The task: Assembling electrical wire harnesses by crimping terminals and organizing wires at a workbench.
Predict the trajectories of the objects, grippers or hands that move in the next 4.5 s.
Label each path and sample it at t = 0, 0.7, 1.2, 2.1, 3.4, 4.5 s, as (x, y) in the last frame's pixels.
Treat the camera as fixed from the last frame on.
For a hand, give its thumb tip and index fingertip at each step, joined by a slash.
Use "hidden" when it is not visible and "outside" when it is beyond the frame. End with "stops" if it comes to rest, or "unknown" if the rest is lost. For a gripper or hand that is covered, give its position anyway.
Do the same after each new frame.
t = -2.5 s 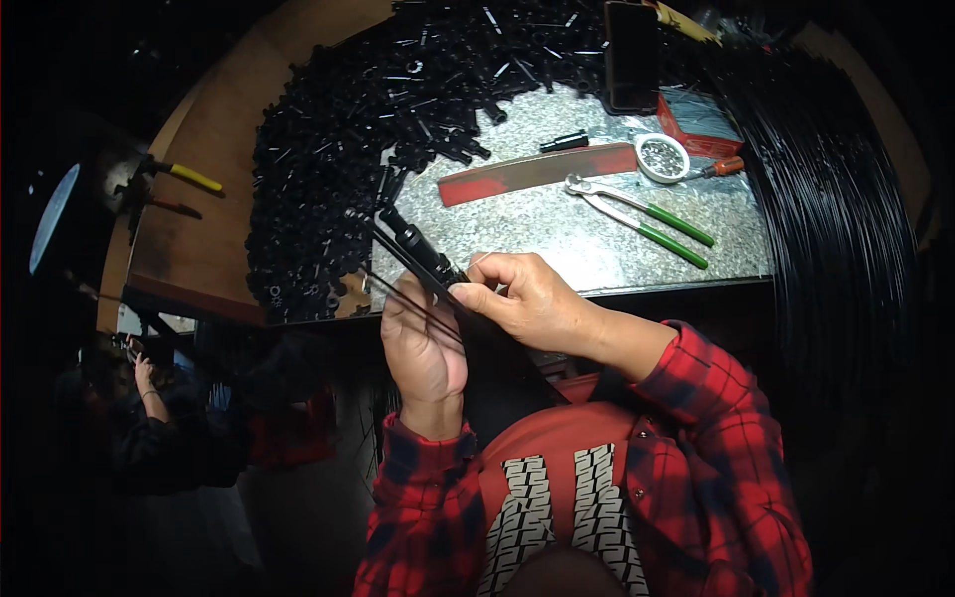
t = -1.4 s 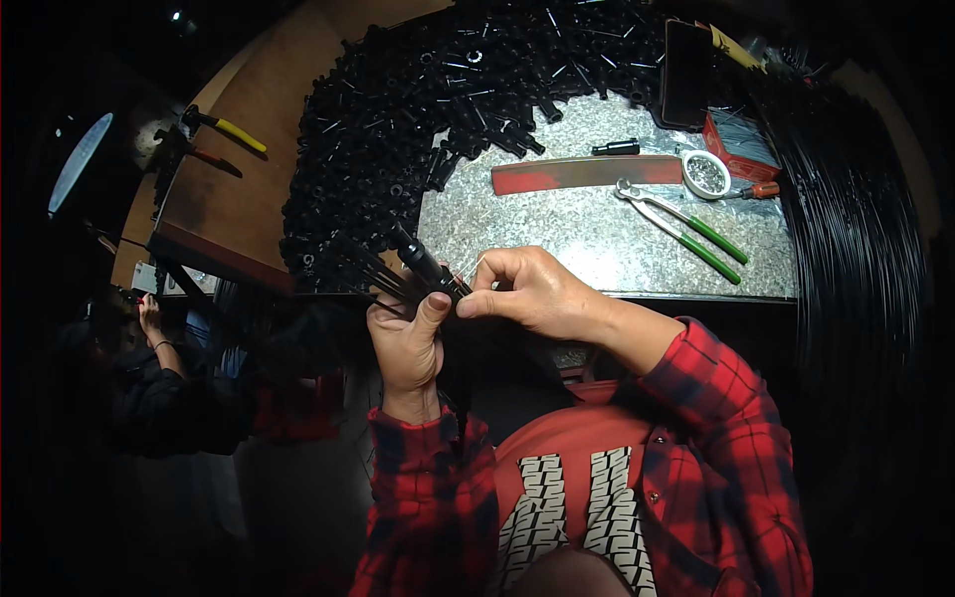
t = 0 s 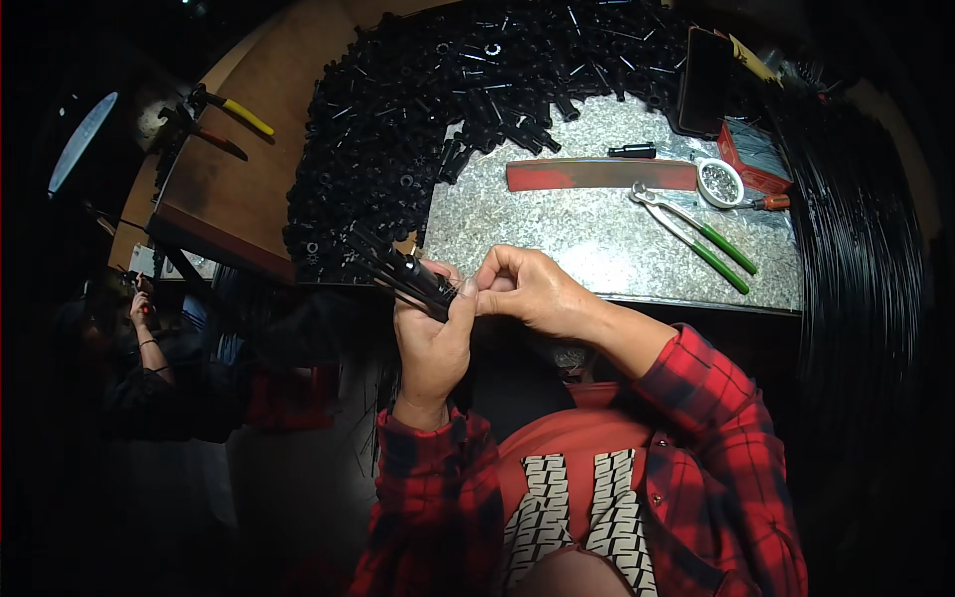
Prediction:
bundle of black ribs with plastic sleeve: (428, 293) (415, 293) (448, 291) (492, 307) (507, 299) (521, 297)
green-handled pincers: (691, 233) (691, 233) (685, 228) (635, 278) (603, 352) (616, 317)
left hand: (467, 286)/(449, 274) (462, 286)/(456, 278) (490, 282)/(485, 282) (540, 359)/(516, 267) (568, 348)/(548, 307) (578, 347)/(559, 290)
right hand: (471, 301)/(485, 292) (605, 265)/(613, 241) (697, 254)/(713, 248) (668, 272)/(682, 249) (631, 406)/(638, 349) (655, 355)/(644, 321)

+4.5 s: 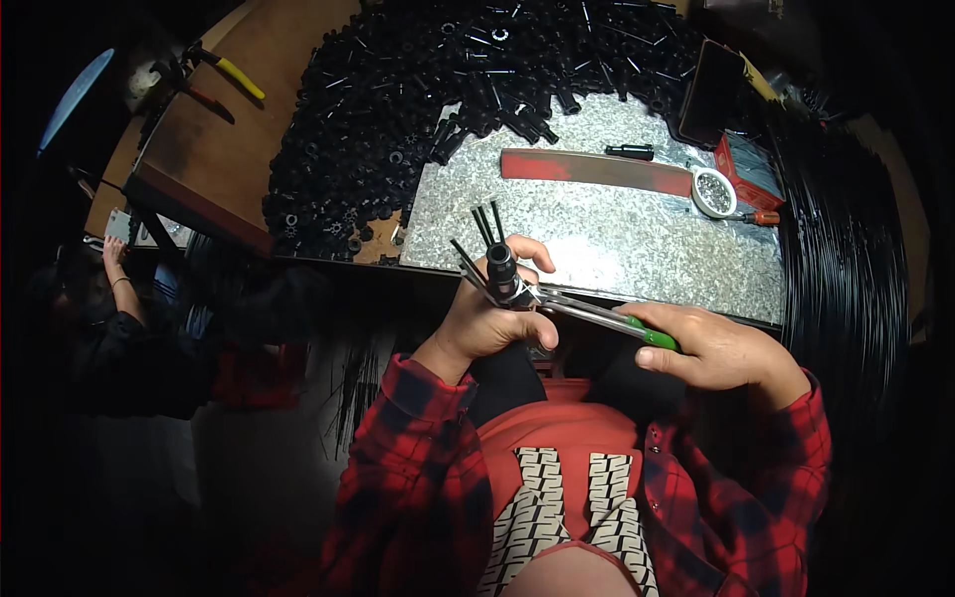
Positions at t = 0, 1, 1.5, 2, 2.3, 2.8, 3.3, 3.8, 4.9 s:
bundle of black ribs with plastic sleeve: (506, 288) (522, 298) (485, 289) (520, 321) (507, 264) (468, 291) (481, 294) (469, 286) (472, 285)
green-handled pincers: (603, 316) (627, 328) (635, 289) (564, 301) (551, 307) (643, 243) (623, 282) (598, 297) (608, 295)
left hand: (561, 344)/(546, 284) (575, 360)/(536, 291) (534, 295)/(508, 289) (575, 334)/(562, 328) (568, 319)/(552, 310) (487, 332)/(498, 299) (532, 338)/(503, 298) (529, 313)/(493, 290) (533, 303)/(491, 297)
right hand: (639, 357)/(629, 322) (689, 337)/(677, 299) (636, 333)/(642, 326) (574, 328)/(581, 311) (566, 337)/(573, 318) (658, 299)/(676, 285) (667, 269)/(682, 258) (626, 310)/(659, 305) (654, 298)/(660, 297)

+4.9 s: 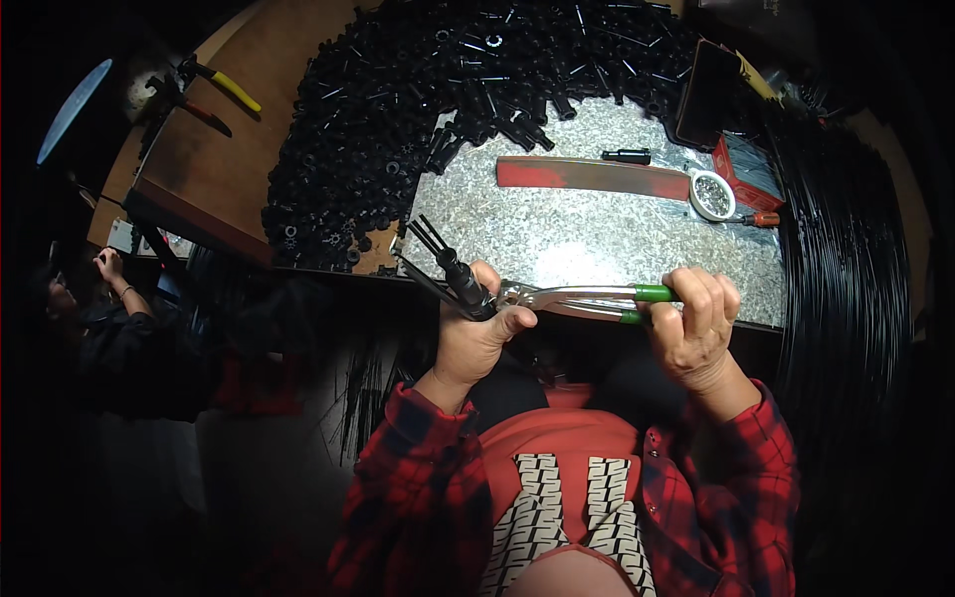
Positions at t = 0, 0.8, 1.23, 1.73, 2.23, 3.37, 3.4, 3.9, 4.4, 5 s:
bundle of black ribs with plastic sleeve: (470, 294) (497, 344) (489, 315) (502, 302) (512, 308) (522, 335) (522, 334) (523, 328) (549, 324) (547, 322)
green-handled pincers: (604, 303) (610, 399) (602, 385) (609, 367) (602, 339) (683, 173) (682, 172) (690, 179) (624, 306) (631, 313)
left hand: (530, 312)/(489, 306) (532, 407)/(551, 334) (521, 378)/(547, 314) (545, 368)/(554, 312) (556, 364)/(549, 314) (573, 372)/(555, 302) (573, 373)/(555, 302) (577, 361)/(555, 296) (596, 376)/(571, 296) (594, 373)/(569, 291)
right hand: (653, 305)/(659, 304) (638, 436)/(634, 423) (642, 399)/(640, 423) (644, 401)/(639, 399) (648, 371)/(616, 329) (710, 194)/(715, 191) (708, 192)/(713, 189) (680, 219)/(677, 223) (575, 337)/(570, 322) (575, 335)/(569, 327)

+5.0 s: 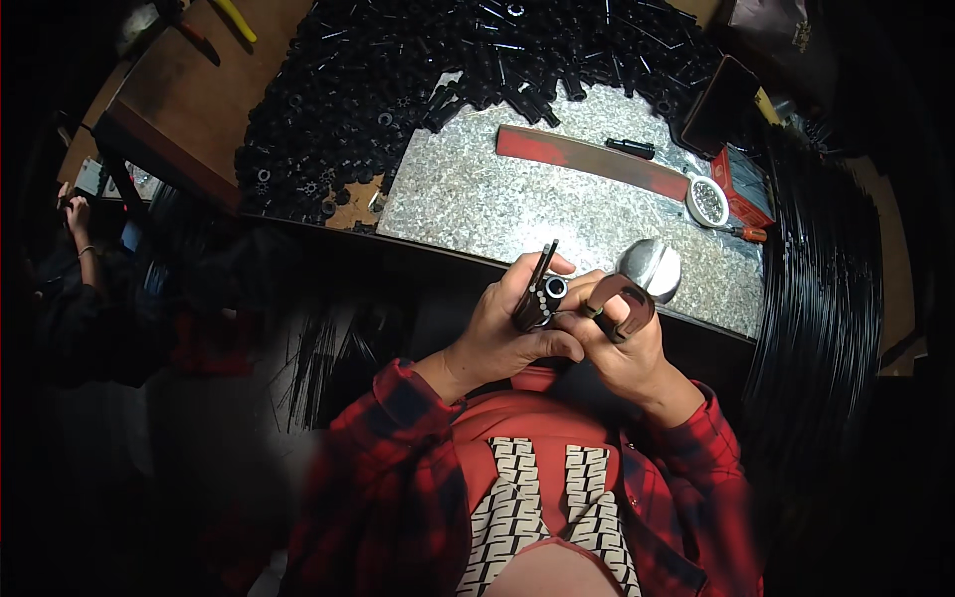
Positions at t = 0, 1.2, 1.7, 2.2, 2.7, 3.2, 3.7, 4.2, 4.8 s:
bundle of black ribs with plastic sleeve: (539, 301) (512, 301) (444, 288) (466, 292) (470, 293) (467, 295) (407, 260) (538, 342) (552, 318)
green-handled pincers: (627, 303) (592, 315) (568, 330) (578, 322) (574, 328) (571, 335) (591, 266) (622, 258) (622, 258)
left hand: (584, 360)/(563, 272) (563, 361)/(551, 268) (483, 345)/(511, 271) (507, 344)/(529, 288) (526, 348)/(527, 286) (531, 325)/(527, 302) (463, 250)/(461, 252) (271, 194)/(290, 233) (570, 259)/(524, 149)
right hand: (565, 318)/(562, 310) (542, 334)/(552, 313) (613, 360)/(580, 297) (622, 338)/(591, 287) (619, 351)/(587, 296) (625, 355)/(591, 306) (606, 311)/(621, 250) (547, 401)/(559, 302) (528, 364)/(553, 356)

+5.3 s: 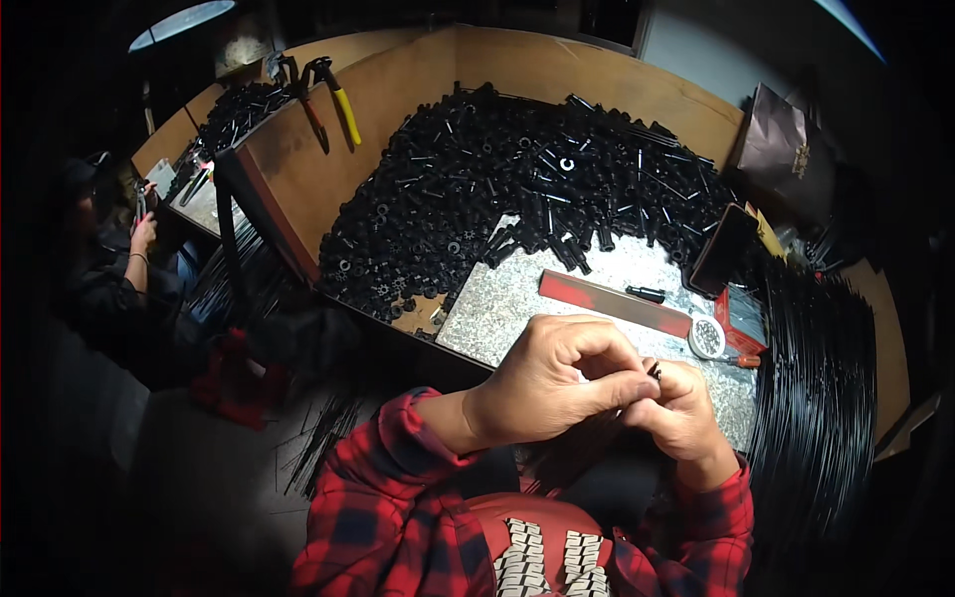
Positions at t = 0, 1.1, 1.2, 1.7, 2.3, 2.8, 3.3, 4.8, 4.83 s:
bundle of black ribs with plastic sleeve: (612, 422) (625, 381) (626, 381) (603, 393) (599, 388) (595, 385) (591, 382) (605, 373) (603, 372)
black round plastic cap: hidden hidden hidden (515, 265) (583, 294) (596, 299) (597, 304) (603, 292) (600, 287)
left hand: (641, 392)/(637, 384) (411, 286)/(413, 269) (412, 285)/(414, 270) (511, 283)/(519, 253) (576, 305)/(585, 273) (582, 318)/(600, 283) (586, 318)/(599, 295) (592, 293)/(591, 255) (593, 298)/(587, 259)
right hand: (616, 420)/(617, 398) (645, 346)/(641, 349) (645, 344)/(641, 349) (620, 362)/(616, 356) (606, 347)/(602, 347) unknown

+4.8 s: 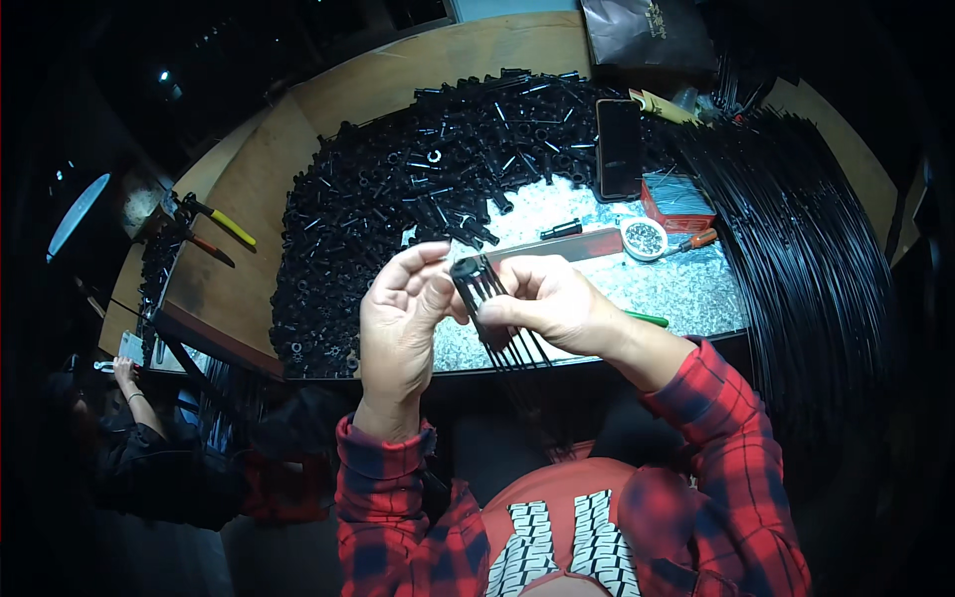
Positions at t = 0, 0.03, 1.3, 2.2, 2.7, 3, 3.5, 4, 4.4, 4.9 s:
bundle of black ribs with plastic sleeve: (510, 340) (510, 339) (443, 360) (453, 381) (480, 392) (487, 390) (488, 410) (481, 406) (498, 405) (497, 405)
green-handled pincers: (639, 318) (639, 318) (639, 318) (576, 301) (561, 330) (546, 351) (552, 407) stops
black round plastic cap: (467, 269) (462, 266) (435, 345) (447, 371) (475, 384) (479, 385) (481, 405) (474, 400) (491, 400) (489, 401)
left hand: (444, 280)/(444, 241) (447, 284)/(443, 246) (461, 332)/(439, 310) (475, 361)/(468, 367) (527, 410)/(480, 350) (532, 386)/(490, 352) (533, 438)/(510, 387) (519, 446)/(512, 390) (542, 437)/(522, 396) (543, 426)/(518, 390)
right hand: (477, 308)/(497, 315) (474, 311)/(497, 316) (467, 365)/(483, 343) (597, 334)/(612, 332) (607, 315)/(607, 293) (598, 335)/(593, 310) (609, 416)/(615, 398) (607, 419)/(609, 400) (628, 417)/(587, 376) (622, 417)/(581, 393)

